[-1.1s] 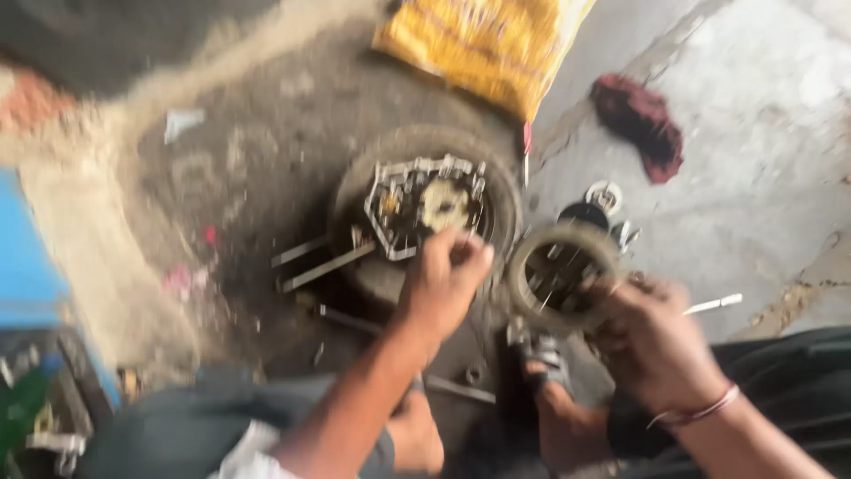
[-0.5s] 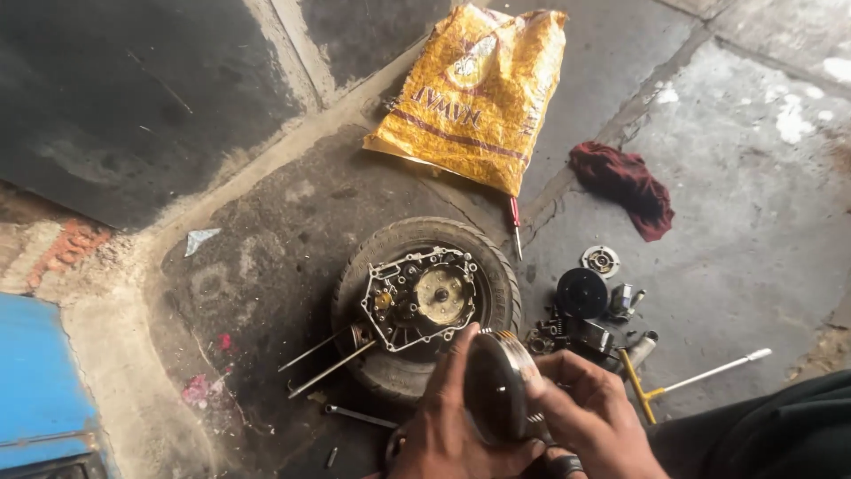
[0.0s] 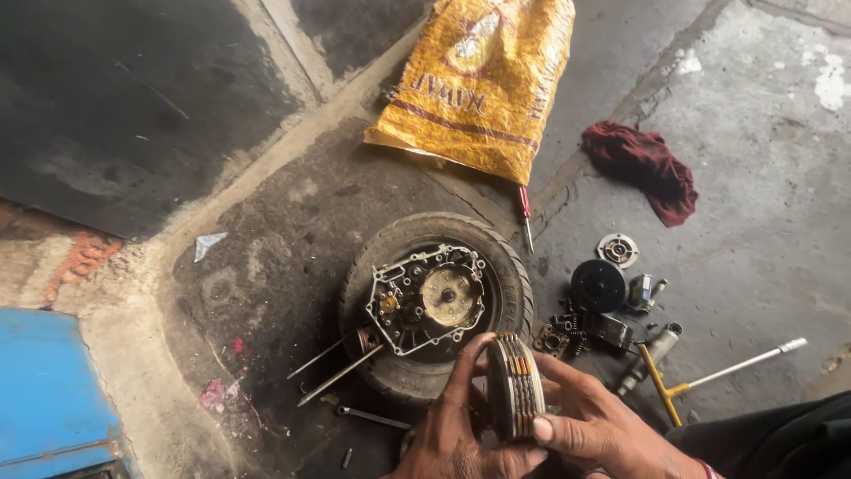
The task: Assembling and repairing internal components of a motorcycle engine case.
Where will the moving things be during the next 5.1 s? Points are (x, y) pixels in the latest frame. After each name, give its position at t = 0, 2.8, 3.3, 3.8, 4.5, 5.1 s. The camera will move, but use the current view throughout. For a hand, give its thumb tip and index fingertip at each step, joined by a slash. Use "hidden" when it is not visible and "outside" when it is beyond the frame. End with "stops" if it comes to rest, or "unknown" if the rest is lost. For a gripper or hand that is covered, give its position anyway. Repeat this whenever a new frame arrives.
clutch hub with friction plate stack: (509, 389) hidden hidden hidden (487, 416) (493, 421)
round clutch pressure plate with four posts: (531, 386) (524, 432) (537, 428) (566, 388) (526, 413) (530, 411)
right hand: (545, 424)/(504, 356) (530, 467)/(549, 376) (551, 447)/(544, 369) (618, 352)/(571, 349) (542, 401)/(528, 373) (549, 378)/(522, 383)

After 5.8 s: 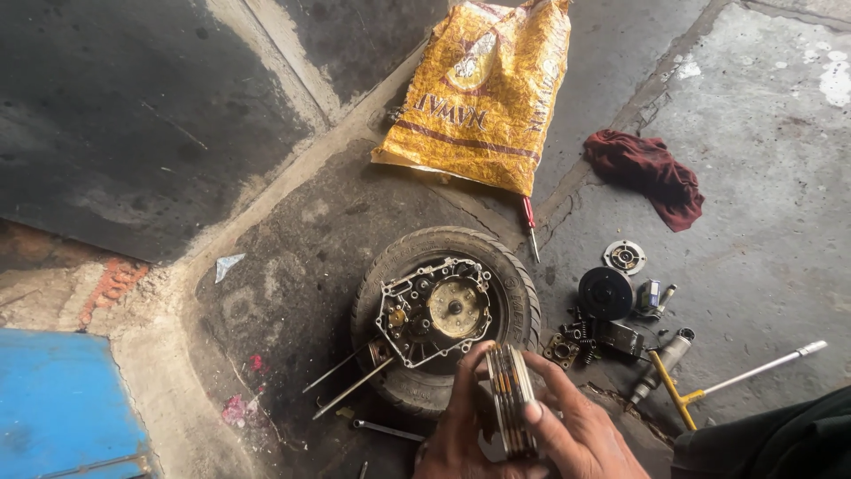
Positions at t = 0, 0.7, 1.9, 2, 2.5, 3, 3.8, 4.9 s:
clutch hub with friction plate stack: (503, 402) (491, 388) (740, 297) (720, 289) stops
round clutch pressure plate with four posts: (524, 397) (511, 385) (745, 292) (724, 285) stops
left hand: (532, 459)/(478, 343) (537, 439)/(467, 333) (519, 351)/(520, 341) (519, 344)/(522, 337) (538, 340)/(530, 325) (487, 326)/(489, 307) (336, 297)/(324, 279) (338, 302)/(335, 284)
right hand: (532, 403)/(522, 353) (518, 395)/(504, 370) (752, 308)/(752, 314) (740, 309)/(740, 315) (555, 330)/(544, 348) (710, 300)/(706, 299) (456, 312)/(459, 297) (447, 312)/(442, 296)

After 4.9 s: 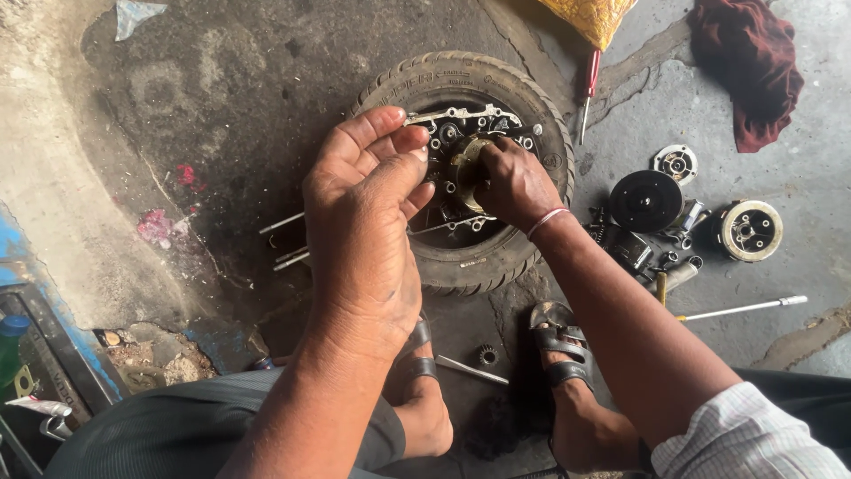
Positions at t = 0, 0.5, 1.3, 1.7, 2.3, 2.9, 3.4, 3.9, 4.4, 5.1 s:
slotted metal clutch basket: (479, 173) (477, 175) (483, 177) (486, 153) stops
left hand: (415, 156)/(402, 114) (421, 160)/(410, 117) (426, 161)/(414, 123) (458, 164)/(452, 132) (472, 160)/(451, 130) (479, 177)/(484, 152) (491, 167)/(503, 149) (492, 164)/(493, 154) (480, 161)/(498, 143) (483, 143)/(483, 148)
right hand: (482, 183)/(484, 161) (478, 188)/(476, 158) (496, 187)/(497, 161) (555, 180)/(561, 178) (517, 165)/(521, 174) (530, 165)/(530, 162) (501, 187)/(511, 155) (494, 180)/(506, 160) (535, 162)/(544, 158) (533, 170)/(533, 166)

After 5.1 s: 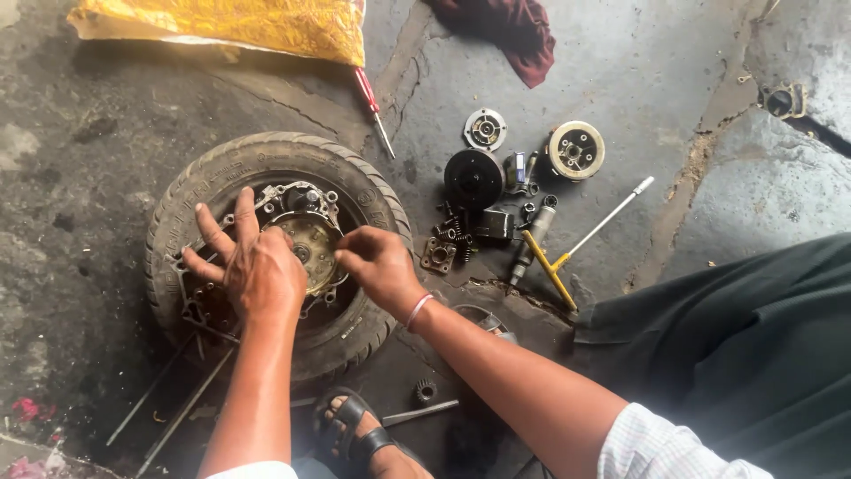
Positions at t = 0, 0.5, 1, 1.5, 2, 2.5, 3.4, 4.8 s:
left hand: (285, 251)/(288, 255) (281, 237)/(284, 247) (249, 241)/(238, 229) (258, 260)/(232, 263) (239, 259)/(239, 264) (246, 260)/(241, 265) (244, 261)/(248, 273) (259, 259)/(245, 265)
right hand: (339, 253)/(339, 248) (301, 252)/(294, 245) (290, 249)/(276, 246) (294, 255)/(270, 250) (291, 258)/(280, 255) (292, 251)/(284, 247) (287, 250)/(293, 244) (332, 220)/(337, 228)

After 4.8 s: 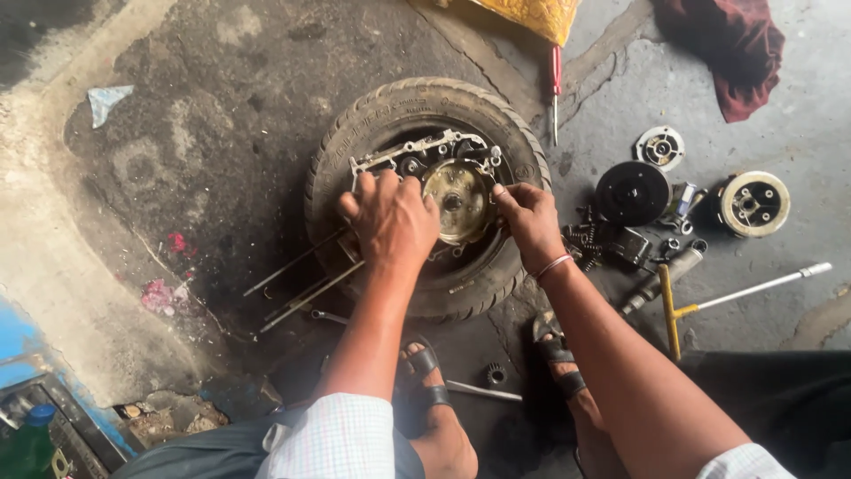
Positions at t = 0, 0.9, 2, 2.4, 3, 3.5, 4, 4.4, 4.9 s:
slotted metal clutch basket: (453, 201) (453, 201) (452, 204) (493, 197) (756, 262) (771, 276) stops
engine crankcase with long studs: (424, 201) (424, 201) (424, 201) (424, 201) (412, 194) (413, 183) (408, 183) (400, 180) (399, 174)
left hand: (427, 199)/(413, 199) (422, 201)/(413, 206) (411, 188)/(410, 202) (447, 179)/(435, 194) (426, 191)/(402, 169) (412, 209)/(336, 150) (395, 189)/(327, 141) (381, 178)/(317, 135) (379, 161)/(345, 145)
right hand: (496, 189)/(493, 198) (619, 210)/(620, 199) (476, 194)/(485, 197) (528, 179)/(526, 177) (753, 275)/(762, 279) (751, 275)/(759, 292) (491, 250)/(490, 246) (462, 250)/(472, 243) (466, 228)/(472, 231)

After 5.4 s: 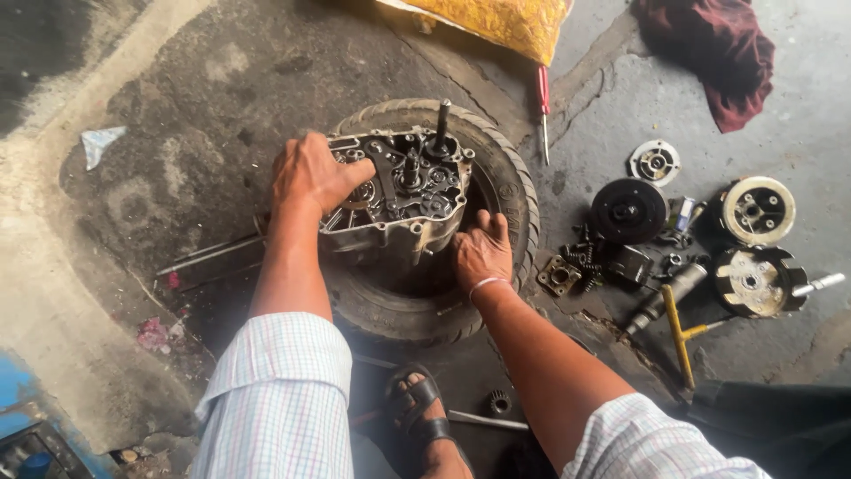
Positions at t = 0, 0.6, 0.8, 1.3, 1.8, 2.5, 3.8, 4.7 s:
engine crankcase with long studs: (392, 193) (393, 197) (393, 198) (396, 196) (398, 197) (398, 186) (401, 212) (381, 210)
left hand: (369, 167)/(331, 166) (368, 161)/(334, 165) (370, 157)/(333, 159) (374, 160)/(342, 170) (374, 159)/(342, 168) (374, 155)/(329, 153) (409, 214)/(326, 181) (335, 203)/(312, 192)
right hand: (463, 248)/(466, 256) (465, 248)/(466, 254) (465, 249)/(466, 256) (470, 249)/(466, 243) (471, 253)/(467, 246) (474, 239)/(477, 236) (657, 188)/(657, 185) (413, 200)/(421, 192)

